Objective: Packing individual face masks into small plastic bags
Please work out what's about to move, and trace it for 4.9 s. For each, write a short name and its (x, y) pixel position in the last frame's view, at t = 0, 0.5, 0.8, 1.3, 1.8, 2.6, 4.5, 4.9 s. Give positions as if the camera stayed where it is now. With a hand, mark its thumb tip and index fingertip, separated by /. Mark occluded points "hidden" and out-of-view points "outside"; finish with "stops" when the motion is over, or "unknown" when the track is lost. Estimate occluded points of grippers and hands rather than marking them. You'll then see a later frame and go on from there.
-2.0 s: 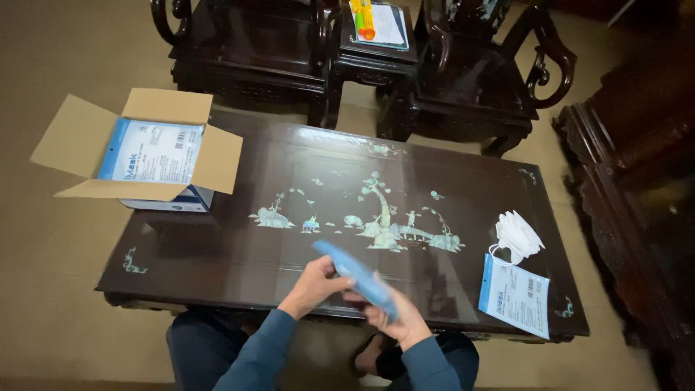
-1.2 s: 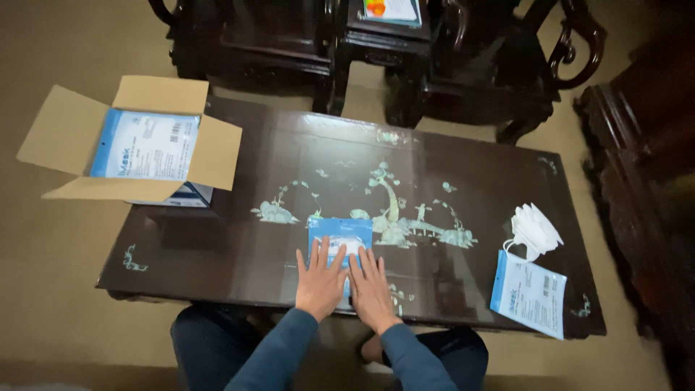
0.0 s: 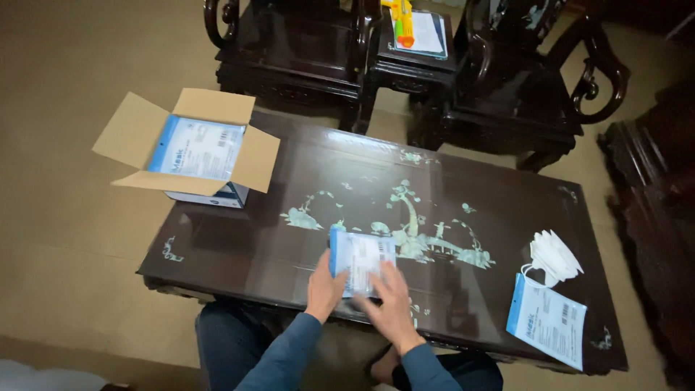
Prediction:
filled blue and white mask bag: (363, 264) (351, 259) (227, 154) (205, 147) (199, 150) (207, 148) hidden (200, 149)
stack of white face masks: (554, 256) (554, 256) (554, 256) (554, 256) (554, 256) (554, 256) (555, 238) (427, 239)
left hand: (346, 270)/(330, 249) (340, 267)/(333, 260) (208, 164)/(202, 171) (188, 144)/(159, 121) (222, 165)/(223, 136) (227, 152)/(227, 117) (304, 260)/(297, 243) (339, 251)/(327, 236)
right hand: (358, 295)/(368, 273) (389, 275)/(403, 261) (383, 279)/(399, 263) (381, 276)/(399, 261) (382, 276)/(397, 263) (381, 272)/(398, 257) (562, 253)/(569, 232) (430, 250)/(427, 239)

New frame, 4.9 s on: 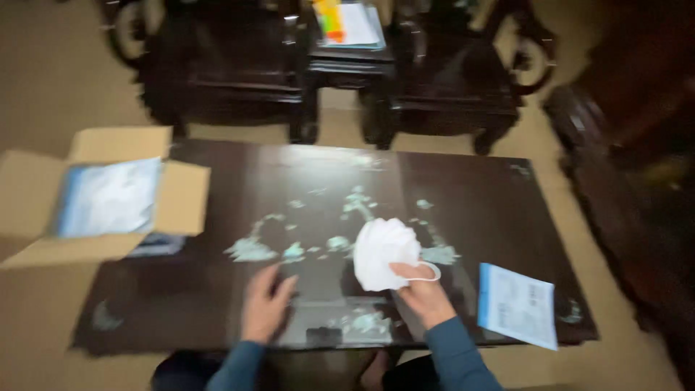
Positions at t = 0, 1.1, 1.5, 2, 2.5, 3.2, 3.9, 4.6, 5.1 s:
stack of white face masks: (386, 254) (192, 282) (189, 284) (179, 291) stops
single white face mask: hidden hidden hidden (289, 292) (310, 275) (274, 277) (280, 279) stops
left hand: (292, 284)/(277, 268) (198, 290)/(175, 279) (199, 292)/(184, 293) (291, 287)/(283, 274) (310, 277)/(296, 271) (297, 312)/(283, 292) (259, 290)/(254, 274) (266, 301)/(260, 294) (269, 302)/(255, 293)
right hand: (389, 267)/(385, 254) (346, 294)/(354, 278) (347, 293)/(354, 278) (309, 292)/(311, 258) (326, 285)/(326, 282) (322, 299)/(326, 279) (319, 287)/(321, 270) (296, 269)/(313, 261) (299, 268)/(301, 270)

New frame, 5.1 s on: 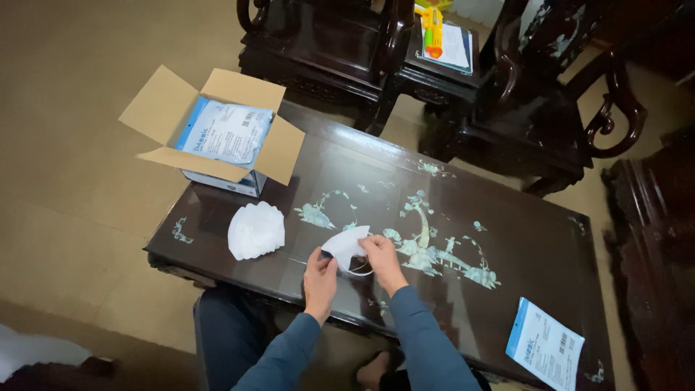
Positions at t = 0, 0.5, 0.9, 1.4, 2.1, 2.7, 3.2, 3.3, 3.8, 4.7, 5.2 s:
single white face mask: (345, 245) (357, 256) (358, 261) (318, 240) (316, 248) (316, 248) (316, 248) (316, 248) (315, 245) (356, 279) (360, 281)
empty blue and white mask bag: (545, 344) (545, 344) (545, 344) (550, 342) (408, 269) (413, 275) (423, 281) (422, 278) (416, 278) stops
left hand: (335, 261)/(320, 251) (355, 264)/(352, 258) (352, 258)/(350, 252) (338, 266)/(326, 247) (374, 273)/(363, 261) (382, 287)/(383, 280) (394, 295)/(397, 287) (387, 293)/(387, 287) (350, 254)/(337, 245) (366, 278)/(364, 278) unknown
right hand: (361, 242)/(361, 245) (367, 265)/(367, 257) (381, 262)/(387, 245) (505, 321)/(528, 328) (378, 283)/(386, 274) (382, 294)/(386, 282) (401, 288)/(403, 289) (401, 286)/(403, 285) (395, 286)/(395, 281) (388, 293)/(390, 295) unknown

